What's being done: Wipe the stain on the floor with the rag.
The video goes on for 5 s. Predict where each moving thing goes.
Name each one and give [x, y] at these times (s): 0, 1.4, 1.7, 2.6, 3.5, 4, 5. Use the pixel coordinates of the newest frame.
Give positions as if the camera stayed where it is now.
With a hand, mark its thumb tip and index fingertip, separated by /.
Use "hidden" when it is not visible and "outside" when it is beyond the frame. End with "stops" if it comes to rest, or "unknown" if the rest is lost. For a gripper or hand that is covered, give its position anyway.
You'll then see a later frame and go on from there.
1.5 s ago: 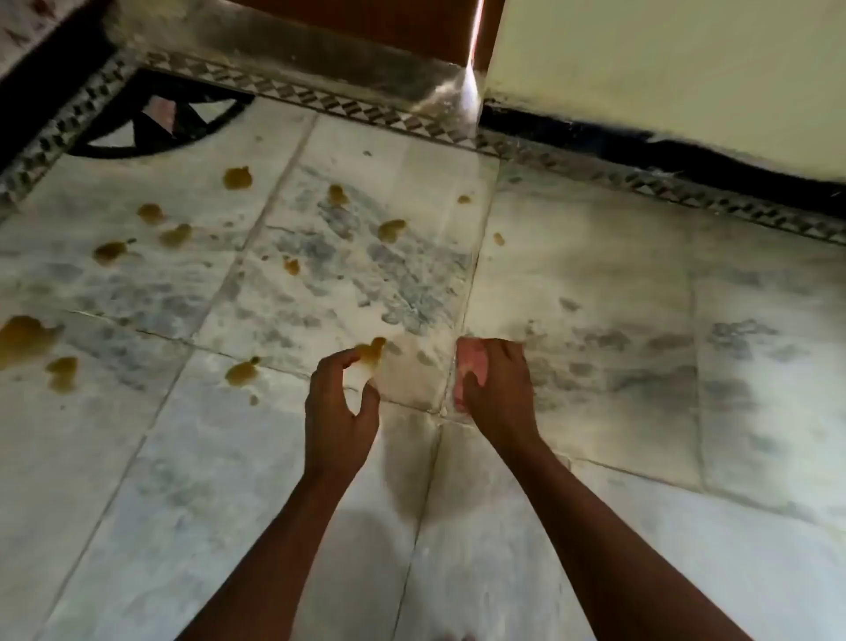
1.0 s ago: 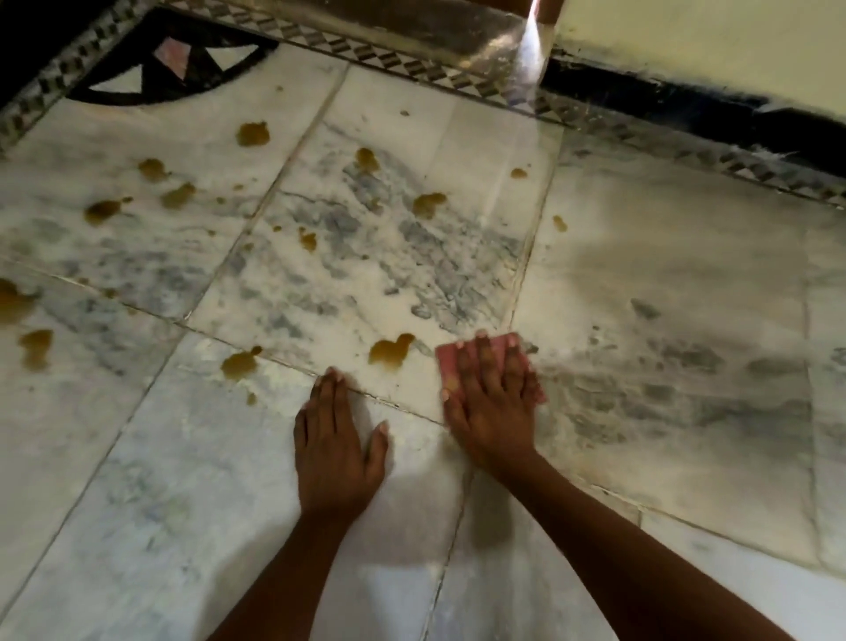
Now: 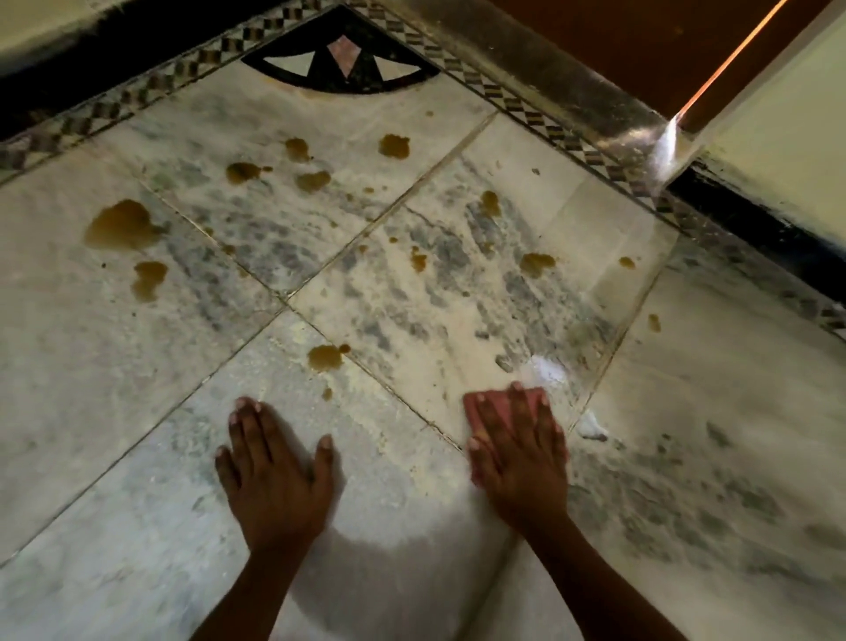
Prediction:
pink rag: [506, 415] [426, 436] [380, 355] [327, 335] [267, 319] [198, 337] [159, 272]
left hand: [319, 439]/[250, 409] [271, 419]/[228, 390] [244, 410]/[201, 380] [243, 414]/[203, 380] [90, 365]/[33, 356] [84, 366]/[34, 353] [77, 371]/[43, 349]
right hand: [478, 443]/[487, 397] [398, 472]/[402, 421] [351, 373]/[364, 330] [291, 357]/[300, 315] [234, 344]/[236, 298] [179, 379]/[158, 334] [132, 298]/[133, 255]

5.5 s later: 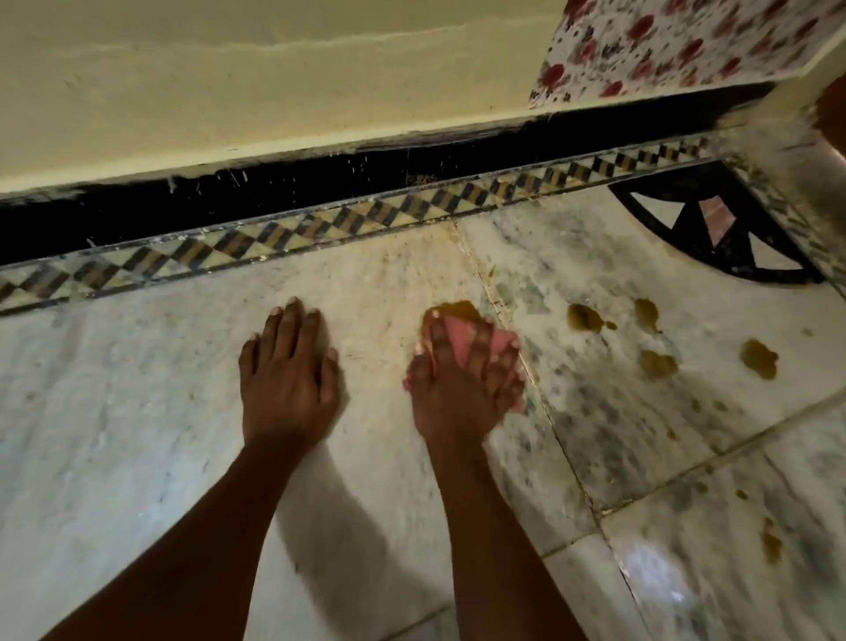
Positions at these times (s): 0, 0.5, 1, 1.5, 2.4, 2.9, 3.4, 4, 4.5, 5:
pink rag: [465, 354] [435, 306] [424, 295] [410, 287] [373, 293] [319, 354] [302, 335] [403, 359] [450, 397] [483, 424]
left hand: [328, 349]/[307, 310] [327, 350]/[308, 310] [317, 348]/[292, 307] [317, 348]/[292, 307] [313, 347]/[288, 309] [176, 348]/[151, 316] [179, 348]/[154, 314] [184, 350]/[155, 314] [207, 378]/[200, 332] [289, 393]/[283, 340]
right hand: [421, 355]/[441, 319] [397, 316]/[413, 277] [389, 311]/[399, 267] [376, 316]/[380, 268] [340, 316]/[340, 272] [287, 390]/[282, 339] [272, 371]/[269, 319] [366, 369]/[396, 324] [394, 396]/[433, 357] [429, 423]/[466, 382]

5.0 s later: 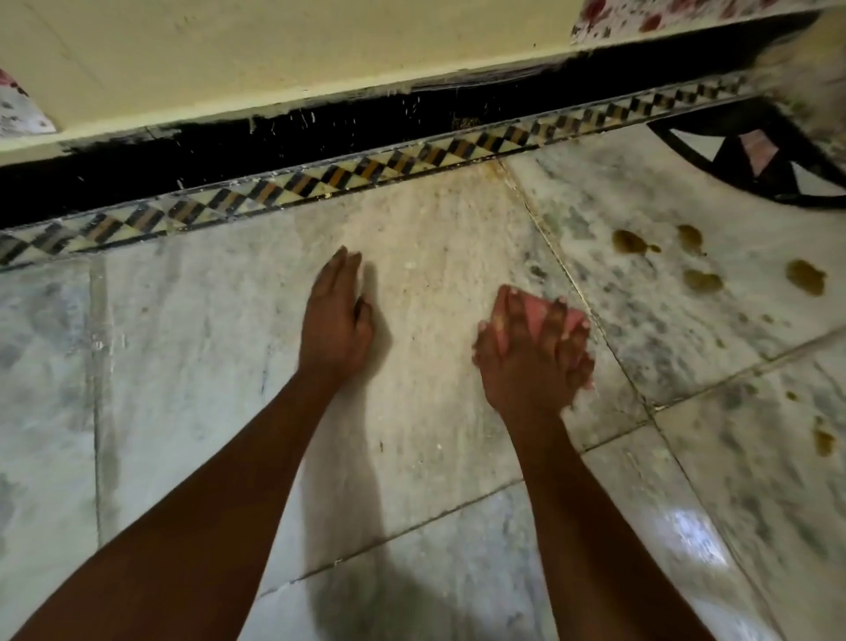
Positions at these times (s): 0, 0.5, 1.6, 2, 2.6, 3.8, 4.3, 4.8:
pink rag: [538, 329] [594, 301] [582, 233] [529, 197] [571, 175] [494, 159] [528, 205] [589, 245]
left hand: [363, 301]/[353, 258] [472, 254]/[447, 223] [460, 249]/[440, 222] stops
right hand: [487, 330]/[519, 295] [545, 295]/[575, 269] [547, 251]/[558, 213] [504, 221]/[504, 185] [541, 194]/[546, 157] [464, 174]/[464, 144] [500, 230]/[501, 189] [560, 262]/[567, 224]

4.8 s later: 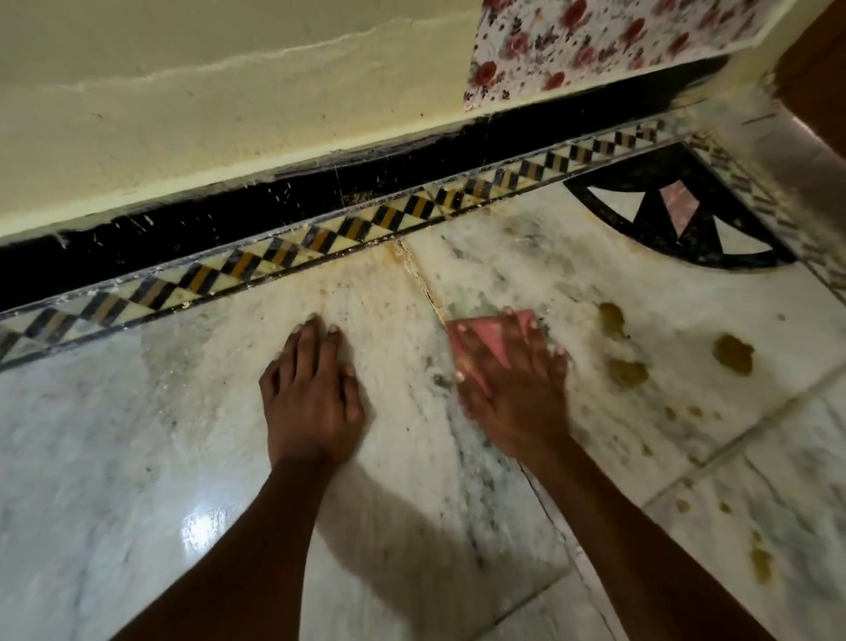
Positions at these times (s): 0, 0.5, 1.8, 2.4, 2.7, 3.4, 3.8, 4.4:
pink rag: [497, 348] [540, 413] [575, 503] [567, 451] [527, 382] [588, 315] [571, 296] [548, 218]
left hand: [348, 366]/[329, 328] [352, 382]/[341, 336] [465, 424]/[458, 379] [459, 416]/[453, 373] [458, 416]/[450, 371] [449, 314]/[444, 278] stops
right hand: [466, 369]/[473, 321] [506, 436]/[510, 382] [588, 506]/[563, 470] [513, 450]/[547, 406] [487, 405]/[489, 361] [556, 303]/[598, 282] [542, 295]/[560, 266] [514, 213]/[540, 189]

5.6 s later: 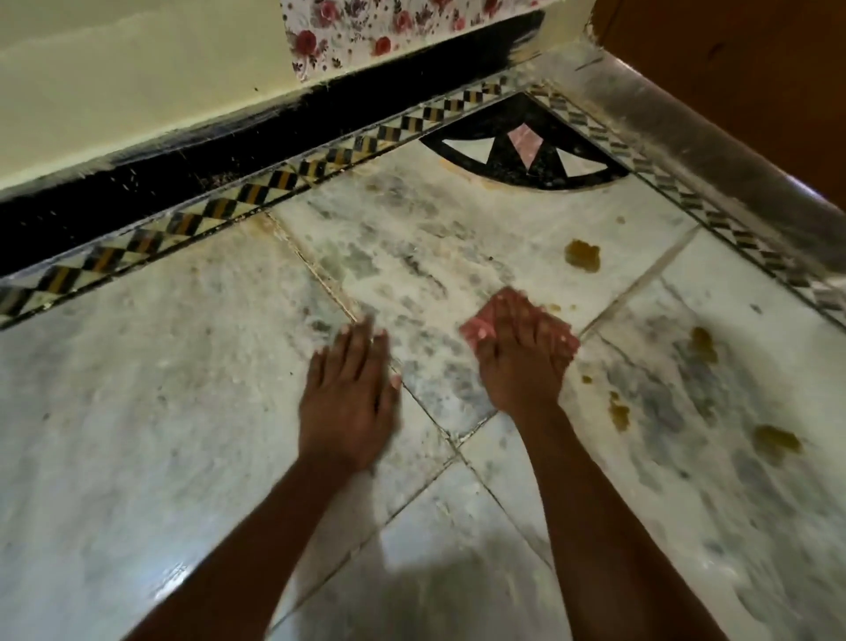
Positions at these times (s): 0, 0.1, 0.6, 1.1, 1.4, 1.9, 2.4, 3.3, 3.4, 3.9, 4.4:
pink rag: [518, 329] [510, 308] [560, 321] [591, 369] [656, 484] [691, 552] [635, 532] [681, 527] [719, 609] outside outside
left hand: [387, 376]/[376, 328] [395, 377]/[383, 331] [395, 372]/[383, 326] [399, 375]/[386, 329] [489, 455]/[476, 391] [557, 499]/[547, 435] [559, 499]/[548, 433] [603, 561]/[569, 506] [610, 563]/[572, 509] [703, 575]/[672, 515] [798, 576]/[743, 519]
right hand: [490, 334]/[504, 299] [476, 308]/[496, 276] [524, 315]/[549, 288] [552, 366]/[580, 334] [620, 483]/[643, 442] [652, 570]/[669, 509] [622, 521]/[624, 458] [668, 523]/[673, 466] [708, 604]/[713, 533] outside outside

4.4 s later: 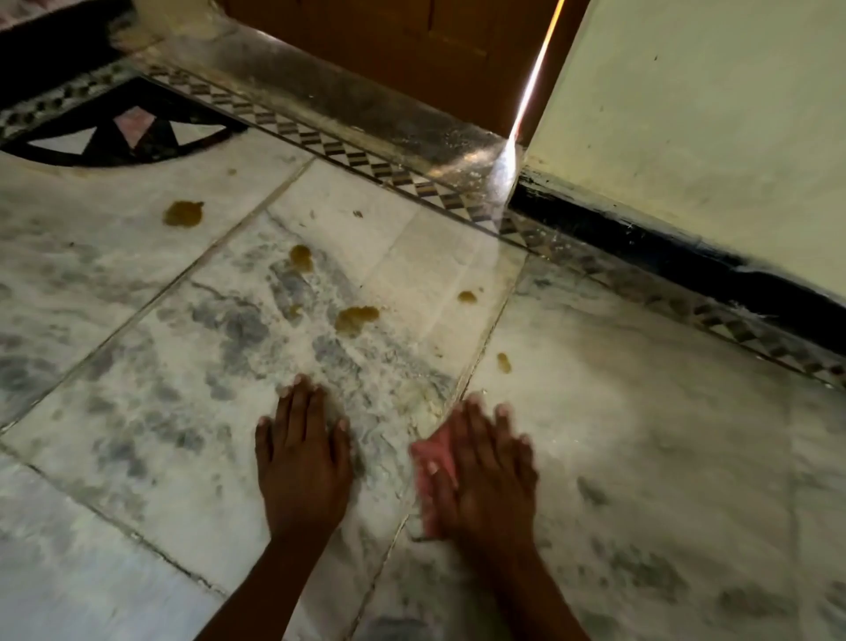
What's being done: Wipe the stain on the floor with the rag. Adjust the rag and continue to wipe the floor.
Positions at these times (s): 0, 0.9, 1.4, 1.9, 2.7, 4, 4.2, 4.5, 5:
pink rag: [443, 472] [420, 474] [495, 494] [547, 533] [548, 545] [561, 558] [600, 542] [551, 579] [535, 553]
left hand: [336, 420]/[313, 392] [330, 430]/[317, 396] [429, 549]/[452, 523] [467, 557]/[455, 519] [478, 600]/[461, 602] [511, 519]/[521, 503] [501, 502]/[527, 528] [488, 559]/[490, 600] [441, 562]/[432, 538]
right hand: [440, 462]/[465, 408] [414, 462]/[399, 427] [545, 436]/[463, 428] [607, 469]/[504, 458] [607, 473]/[497, 455] [568, 528]/[540, 505] [635, 525]/[621, 455] [547, 582]/[546, 509] [548, 553]/[601, 437]

